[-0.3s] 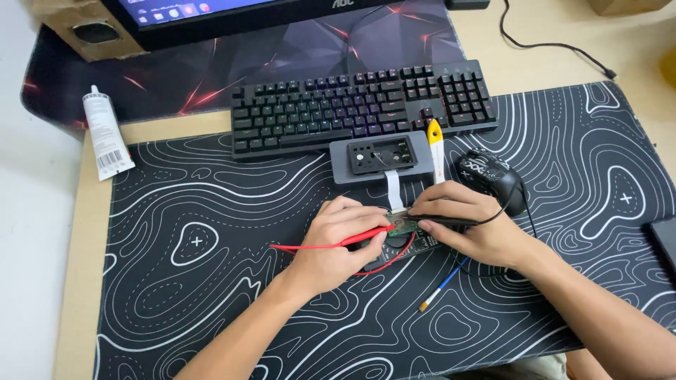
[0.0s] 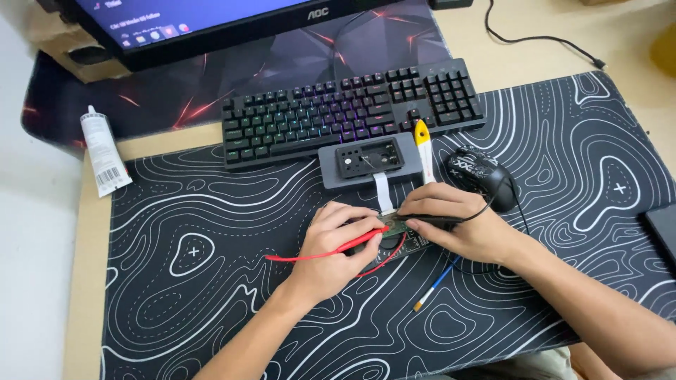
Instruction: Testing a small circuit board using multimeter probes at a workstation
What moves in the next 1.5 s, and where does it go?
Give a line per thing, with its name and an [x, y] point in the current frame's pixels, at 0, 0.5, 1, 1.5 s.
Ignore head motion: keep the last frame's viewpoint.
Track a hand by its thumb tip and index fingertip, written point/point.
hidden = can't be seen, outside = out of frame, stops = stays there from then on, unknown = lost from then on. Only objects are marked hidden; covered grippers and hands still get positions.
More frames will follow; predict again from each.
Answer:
red multimeter probe: [359, 240] [358, 241] [352, 240] [326, 221]
black multimeter probe: [431, 218] [430, 218] [430, 216] [438, 195]
left hand: [379, 236]/[385, 228] [379, 236]/[385, 229] [371, 236]/[376, 230] [349, 219]/[345, 226]
right hand: [406, 218]/[397, 212] [408, 218]/[400, 216] [403, 217]/[398, 214] [412, 208]/[415, 211]

